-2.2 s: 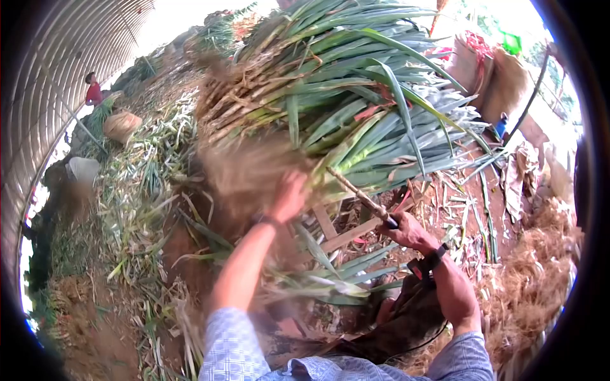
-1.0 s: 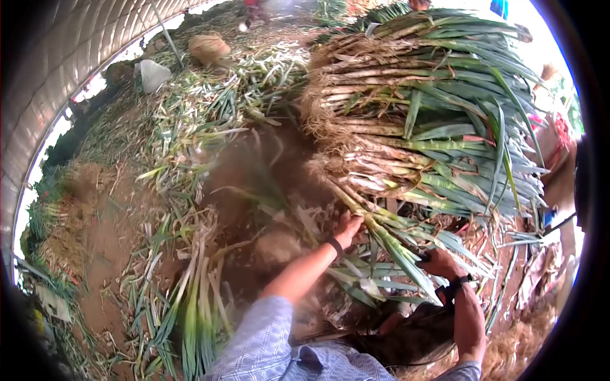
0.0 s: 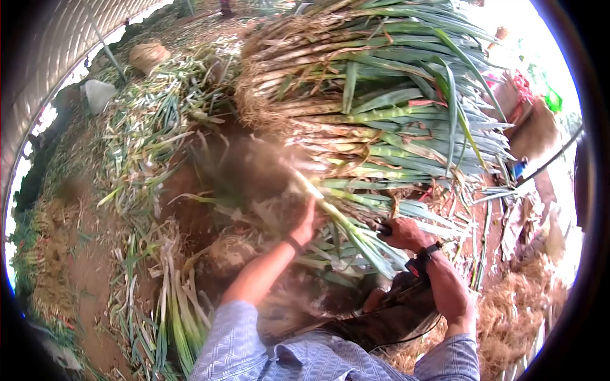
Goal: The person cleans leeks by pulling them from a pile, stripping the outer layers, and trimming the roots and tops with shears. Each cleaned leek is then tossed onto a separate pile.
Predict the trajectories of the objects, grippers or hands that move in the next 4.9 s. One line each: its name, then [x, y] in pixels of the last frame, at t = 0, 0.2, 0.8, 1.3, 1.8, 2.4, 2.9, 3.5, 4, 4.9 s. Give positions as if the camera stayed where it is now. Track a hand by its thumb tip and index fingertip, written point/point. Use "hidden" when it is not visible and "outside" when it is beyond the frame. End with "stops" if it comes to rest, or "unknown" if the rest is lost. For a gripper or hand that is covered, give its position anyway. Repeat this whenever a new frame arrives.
long metal tool with black handle: [376, 227] [375, 225] [346, 209] [338, 203] [338, 208] [335, 209] [355, 228] [352, 232] [342, 212] [334, 203]
small bunch of leeks: [334, 211] [333, 212] [333, 215] [327, 214] [325, 215] [326, 220] [288, 199] [288, 198] [301, 197] [306, 205]
left hand: [314, 195]/[321, 199] [304, 187]/[316, 192] [307, 187]/[314, 194] [306, 193]/[311, 196] [309, 196]/[311, 200] [311, 202]/[314, 205] [250, 171]/[255, 170] [255, 168]/[264, 167] [266, 171]/[286, 169] [295, 181]/[295, 185]
right hand: [380, 235]/[387, 232] [379, 230]/[384, 228] [347, 215]/[356, 215] [338, 210]/[347, 209] [340, 214]/[350, 216] [339, 217]/[347, 214] [363, 231]/[370, 233] [361, 237]/[369, 237] [346, 220]/[354, 218] [340, 202]/[331, 193]

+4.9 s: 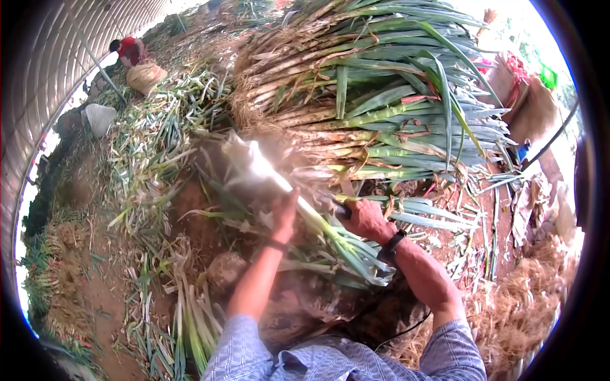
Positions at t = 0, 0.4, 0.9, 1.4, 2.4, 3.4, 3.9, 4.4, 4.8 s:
long metal tool with black handle: [335, 209] [336, 209] [346, 228] [334, 219] [334, 212] [348, 239] [384, 222] [389, 228] [394, 218]
small bunch of leeks: [310, 212] [311, 213] [291, 211] [271, 213] [293, 220] [186, 183] [162, 274] hidden hidden
left hand: [296, 190]/[297, 194] [299, 194]/[296, 195] [267, 187]/[267, 186] [261, 188]/[264, 185] [270, 196]/[303, 205] [141, 162]/[164, 157] [156, 230]/[152, 229] [325, 198]/[327, 198] [328, 194]/[330, 196]
right hand: [341, 207]/[332, 199] [338, 213]/[341, 208] [356, 238]/[362, 233] [358, 244]/[364, 237] [345, 224]/[343, 208] [362, 250]/[364, 242] [393, 235]/[400, 233] [405, 240]/[410, 236] [407, 236]/[413, 235]

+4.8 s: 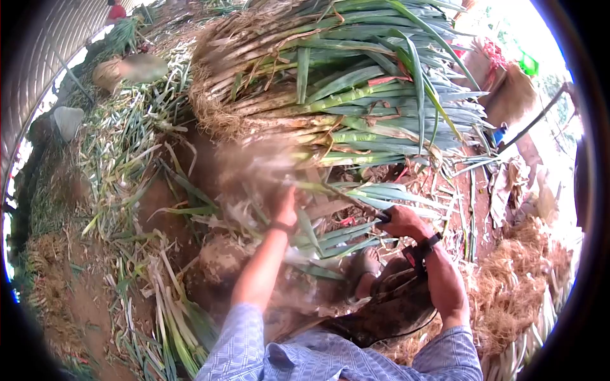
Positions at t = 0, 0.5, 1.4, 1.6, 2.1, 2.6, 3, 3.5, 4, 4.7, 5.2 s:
long metal tool with black handle: [364, 207] [356, 208] [326, 204] [323, 207] [320, 204] [311, 206] [312, 208] [299, 207] [294, 204] [300, 214] [347, 194]
thin leek: [329, 190] [306, 192] [300, 199] [299, 202] [298, 203] [291, 216] [293, 212] [290, 212] [282, 210] [284, 216] [121, 206]
left hand: [293, 184]/[295, 186] [278, 182]/[288, 178] [250, 178]/[255, 174] [258, 180]/[263, 178] [268, 189]/[274, 187] [252, 189]/[271, 193] [254, 190]/[261, 181] [258, 192]/[263, 186] [256, 193]/[258, 193] [247, 192]/[252, 190] [75, 160]/[84, 150]
right hand: [379, 226]/[386, 223] [370, 225]/[374, 219] [338, 218]/[343, 212] [334, 217]/[339, 210] [330, 214]/[335, 207] [323, 218]/[330, 211] [325, 217]/[333, 211] [309, 215]/[320, 212] [303, 216]/[314, 213] [313, 226]/[318, 218] [359, 213]/[365, 208]

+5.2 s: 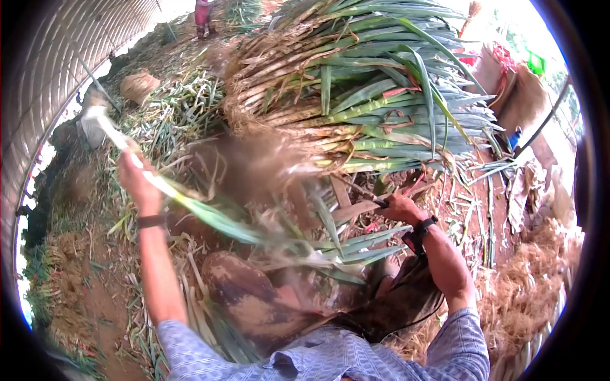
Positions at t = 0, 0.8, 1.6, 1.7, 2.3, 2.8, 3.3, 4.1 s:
long metal tool with black handle: [367, 195] [385, 194] [396, 193] [393, 193] [369, 215] [373, 212] [378, 215] [376, 227]
pair of thick leeks: hidden hidden [364, 165] [362, 166] [316, 187] [322, 189] [328, 195] [332, 207]
left hand: [125, 151]/[133, 144] [195, 205]/[195, 204] [312, 163]/[318, 163] [319, 172]/[314, 170] [266, 183]/[269, 184] [277, 191]/[283, 191] [278, 190]/[286, 194] [302, 214]/[308, 219]
right hand: [378, 211]/[384, 208] [393, 211]/[402, 213] [405, 211]/[408, 211] [402, 211]/[406, 210] [382, 226]/[391, 222] [381, 224]/[391, 221] [381, 226]/[390, 221] [381, 234]/[386, 228]

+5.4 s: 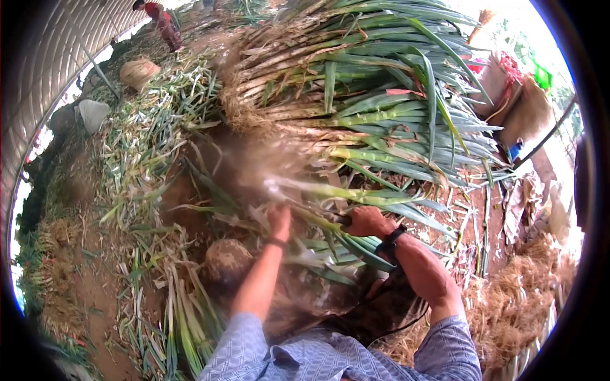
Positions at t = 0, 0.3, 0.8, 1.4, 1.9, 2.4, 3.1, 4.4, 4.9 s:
long metal tool with black handle: [332, 216] [328, 212] [319, 215] [310, 215] [310, 215] [313, 217] [364, 224] [386, 225] [392, 217]
pair of thick leeks: [334, 205] [331, 203] [325, 201] [321, 203] [323, 204] [318, 207] [323, 215] [319, 208] [332, 213]
left hand: [284, 205]/[286, 205] [282, 196]/[281, 198] [280, 201]/[280, 202] [278, 200]/[282, 206] [282, 202]/[279, 204] [277, 197]/[280, 204] [274, 195]/[277, 193] [285, 194]/[295, 188] [289, 184]/[296, 183]
right hand: [343, 228]/[349, 222] [335, 225]/[342, 219] [327, 221]/[330, 215] [320, 224]/[328, 219] [321, 224]/[330, 220] [323, 227]/[331, 220] [373, 235]/[383, 229] [396, 234]/[401, 227] [403, 237]/[409, 233]

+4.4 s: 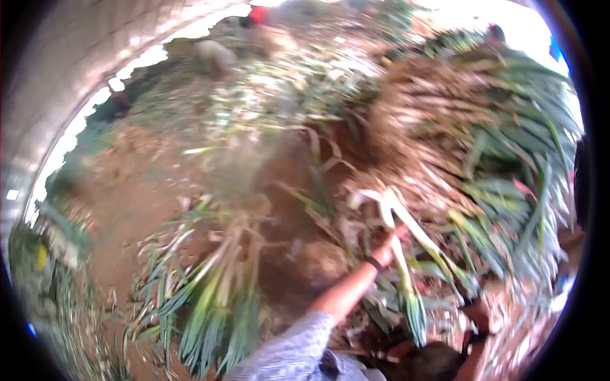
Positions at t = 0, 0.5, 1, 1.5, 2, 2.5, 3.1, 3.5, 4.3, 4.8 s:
long metal tool with black handle: [456, 297] [465, 294] [461, 290] [440, 252] [448, 255] [450, 275] [445, 296] [436, 286] [439, 265] [444, 266]
pair of thick leeks: [417, 255] [425, 265] [426, 266] [425, 262] [423, 258] [428, 267] [426, 257] [427, 257] [430, 263] [421, 257]
left hand: [398, 229]/[406, 227] [407, 222]/[410, 224] [403, 218]/[409, 222] [403, 217]/[412, 224] [406, 220]/[413, 226] [408, 228]/[410, 230] [400, 208]/[408, 210] [400, 206]/[413, 213] [420, 224]/[416, 214] [400, 208]/[408, 205]
right hand: [459, 309]/[465, 305] [464, 314]/[468, 314] [461, 306]/[465, 306] [441, 268]/[448, 270] [448, 272]/[455, 269] [446, 290]/[454, 288] [451, 314]/[454, 308] [443, 298]/[448, 294] [443, 279]/[450, 278] [446, 282]/[451, 279]

